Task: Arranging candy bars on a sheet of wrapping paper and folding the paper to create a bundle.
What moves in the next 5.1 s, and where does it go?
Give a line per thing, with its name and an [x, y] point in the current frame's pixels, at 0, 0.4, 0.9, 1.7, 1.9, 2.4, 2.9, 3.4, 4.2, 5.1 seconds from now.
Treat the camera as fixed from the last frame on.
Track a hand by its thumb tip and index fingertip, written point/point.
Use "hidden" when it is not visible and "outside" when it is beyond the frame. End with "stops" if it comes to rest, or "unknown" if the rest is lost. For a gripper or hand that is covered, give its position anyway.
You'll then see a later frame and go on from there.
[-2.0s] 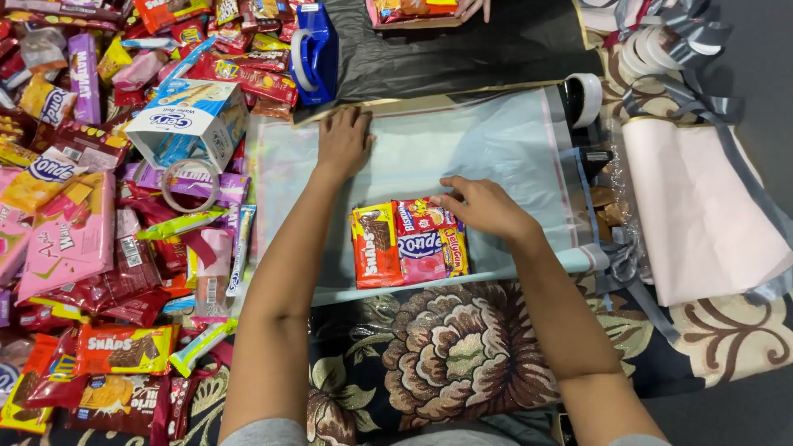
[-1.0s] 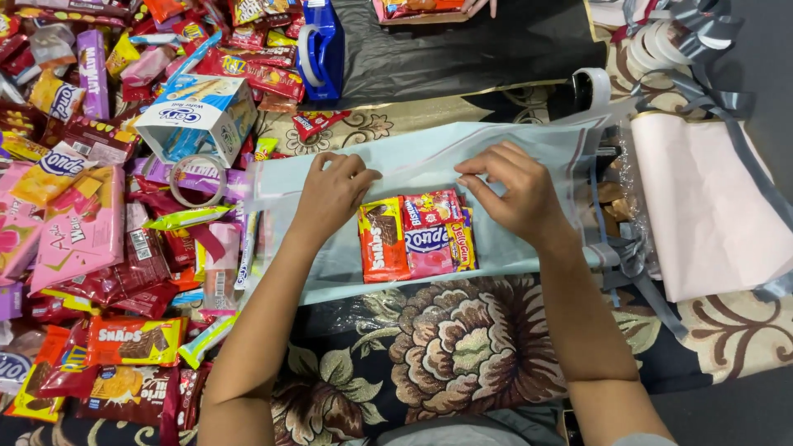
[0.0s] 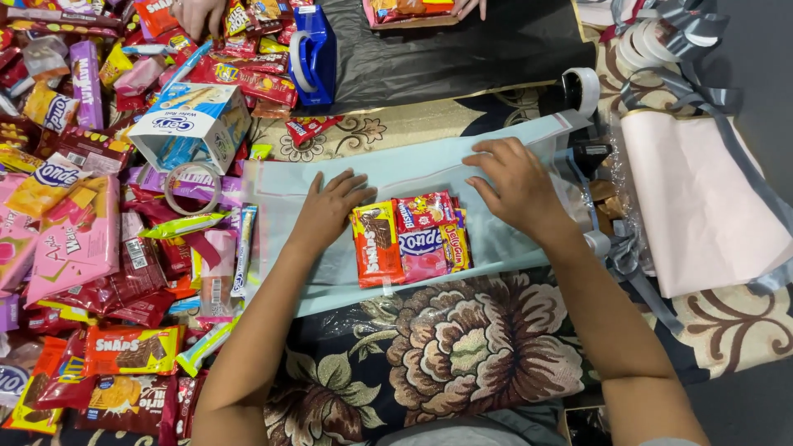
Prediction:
light blue wrapping paper: [415, 219] [415, 223] [416, 222] [414, 224] [416, 223] [416, 226] [416, 236] [417, 235] [418, 244] [417, 237]
left hand: [353, 213]/[375, 191] [345, 222]/[359, 201] [347, 223]/[351, 211] [343, 220]/[351, 209] [346, 195]/[352, 184] [341, 196]/[349, 160] [345, 204]/[357, 200] [349, 227]/[356, 204] [394, 205]/[392, 190] [347, 213]/[351, 204]
right hand: [471, 179]/[467, 164] [475, 207]/[468, 183] [469, 199]/[466, 192] [467, 191]/[467, 188] [467, 171]/[464, 143] [474, 171]/[472, 150] [479, 183]/[476, 188] [462, 190]/[465, 182] [463, 192]/[471, 187] [462, 193]/[459, 191]

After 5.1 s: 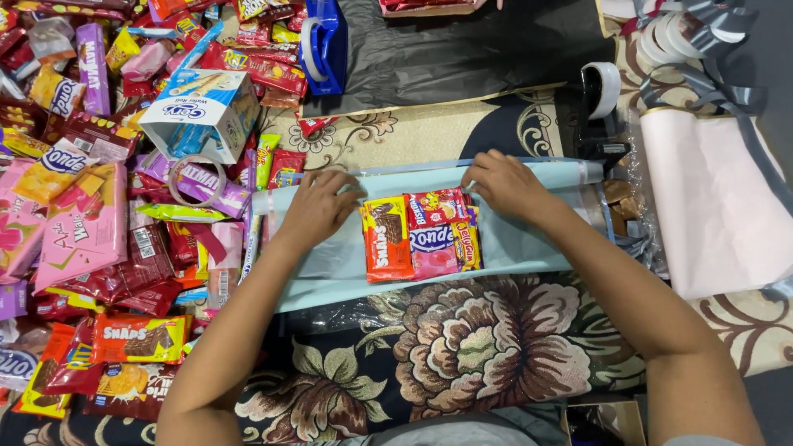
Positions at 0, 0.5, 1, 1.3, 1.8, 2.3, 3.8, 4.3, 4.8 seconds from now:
light blue wrapping paper: [426, 233] [427, 229] [425, 217] [425, 218] [426, 220] [424, 219] [425, 233] [426, 241] [426, 242]
left hand: [356, 207]/[360, 198] [347, 186]/[357, 175] [365, 196]/[380, 184] [358, 209]/[380, 193] [354, 228]/[363, 208] [356, 189]/[354, 188] [364, 202]/[356, 196] [366, 199]/[373, 184] [367, 209]/[371, 197]
right hand: [473, 190]/[470, 187] [477, 169]/[481, 169] [471, 172]/[471, 170] [483, 188]/[462, 184] [473, 192]/[470, 189] [473, 164]/[469, 134] [466, 187]/[465, 165] [473, 194]/[469, 179] [462, 190]/[461, 180]

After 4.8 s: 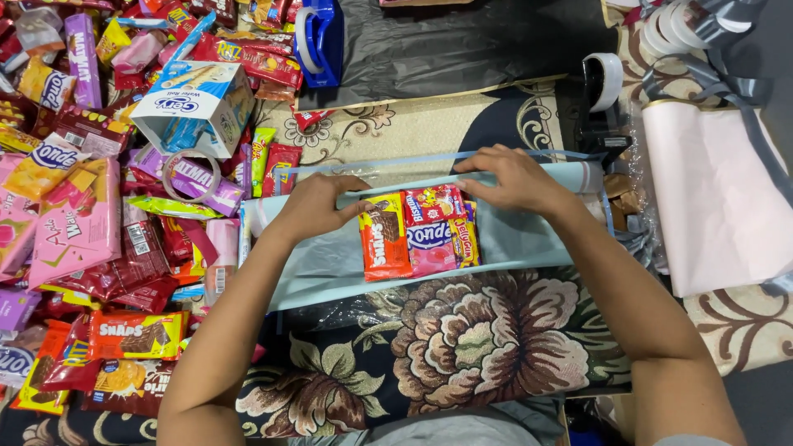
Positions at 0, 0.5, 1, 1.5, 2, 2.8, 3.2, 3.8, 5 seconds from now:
left hand: [363, 203]/[367, 191] [386, 202]/[384, 176] [412, 204]/[399, 186] [412, 202]/[399, 189] [443, 200]/[435, 188] [443, 203]/[435, 186] [444, 200]/[433, 183] [442, 202]/[434, 189] [442, 198]/[434, 181]
right hand: [461, 184]/[459, 174] [442, 193]/[443, 182] [443, 191]/[442, 185] [445, 193]/[448, 187] [446, 192]/[457, 186] [510, 169]/[512, 153] [540, 174]/[543, 155] [662, 132]/[663, 120] [606, 116]/[609, 132]

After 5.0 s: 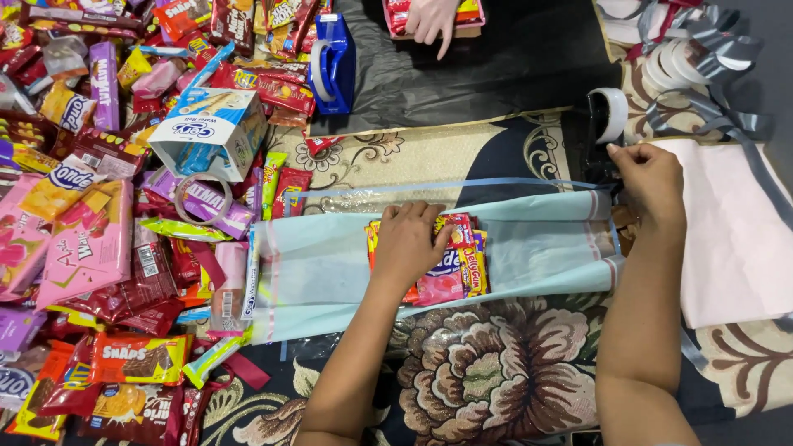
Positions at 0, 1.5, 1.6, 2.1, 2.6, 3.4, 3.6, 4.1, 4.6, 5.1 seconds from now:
piece of clear tape: [608, 140] [623, 176] [624, 176] [624, 179] [624, 183] [590, 194] [511, 199] [458, 212] [457, 214] [463, 209]
left hand: [451, 225]/[442, 209] [453, 224]/[442, 206] [453, 224]/[442, 205] [452, 225]/[442, 204] [451, 224]/[441, 206] [451, 224]/[441, 204] [450, 229]/[441, 195] [451, 231]/[453, 189] [451, 231]/[446, 211] [450, 229]/[442, 215]
right hand: [612, 148]/[615, 163] [630, 184]/[620, 194] [629, 183]/[621, 194] [627, 185]/[619, 194] [629, 185]/[617, 197] [601, 190]/[587, 175] [514, 211]/[512, 184] [462, 215]/[477, 211] [473, 208]/[473, 205] [520, 197]/[476, 199]

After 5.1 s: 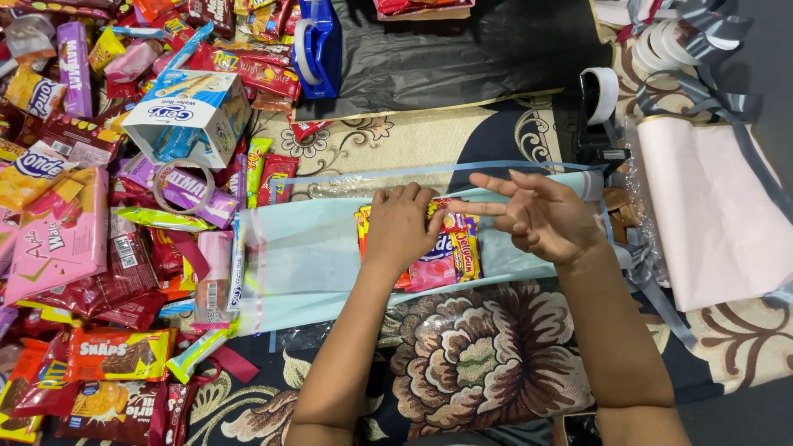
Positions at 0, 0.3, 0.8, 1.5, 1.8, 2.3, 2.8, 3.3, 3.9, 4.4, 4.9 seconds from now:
piece of clear tape: [456, 192] [477, 177] [443, 200] [444, 201] hidden hidden hidden hidden hidden hidden hidden
piece of clear tape: hidden hidden hidden hidden hidden hidden hidden [614, 129] [613, 135] [621, 137] [612, 164]
left hand: [443, 214]/[435, 200] [445, 215]/[436, 199] [442, 215]/[437, 200] [418, 197]/[415, 159] [363, 195]/[372, 177] [381, 217]/[380, 199] [378, 218]/[381, 212] stops
right hand: [514, 177]/[470, 181] [490, 180]/[482, 168] [467, 207]/[450, 201] [473, 215]/[450, 216] [432, 232]/[425, 220] [393, 286]/[383, 241] [393, 287]/[384, 240] [632, 129]/[631, 131] [625, 143]/[610, 144] [631, 134]/[624, 144] [617, 170]/[614, 189]

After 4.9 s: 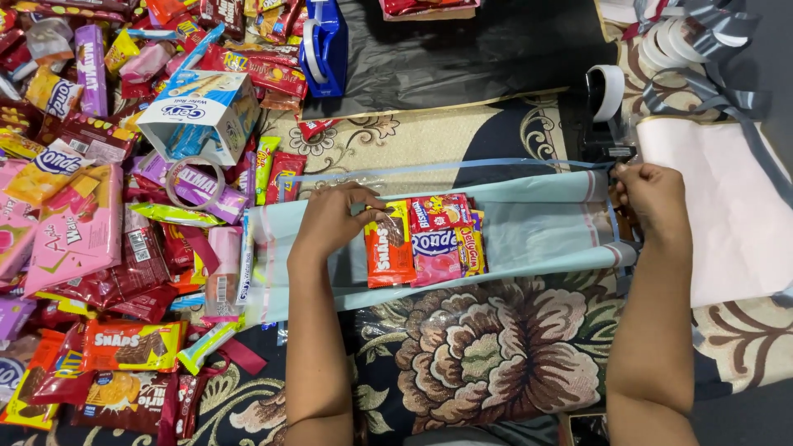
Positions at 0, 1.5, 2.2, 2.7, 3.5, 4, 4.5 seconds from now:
piece of clear tape: [616, 161] [623, 168] [636, 167] [635, 172] [630, 168] [626, 169] [597, 164]
right hand: [621, 168]/[618, 186] [625, 179]/[620, 188] [652, 162]/[653, 168] [639, 168]/[644, 182] [636, 163]/[639, 178] [638, 165]/[638, 174] [603, 167]/[596, 153]

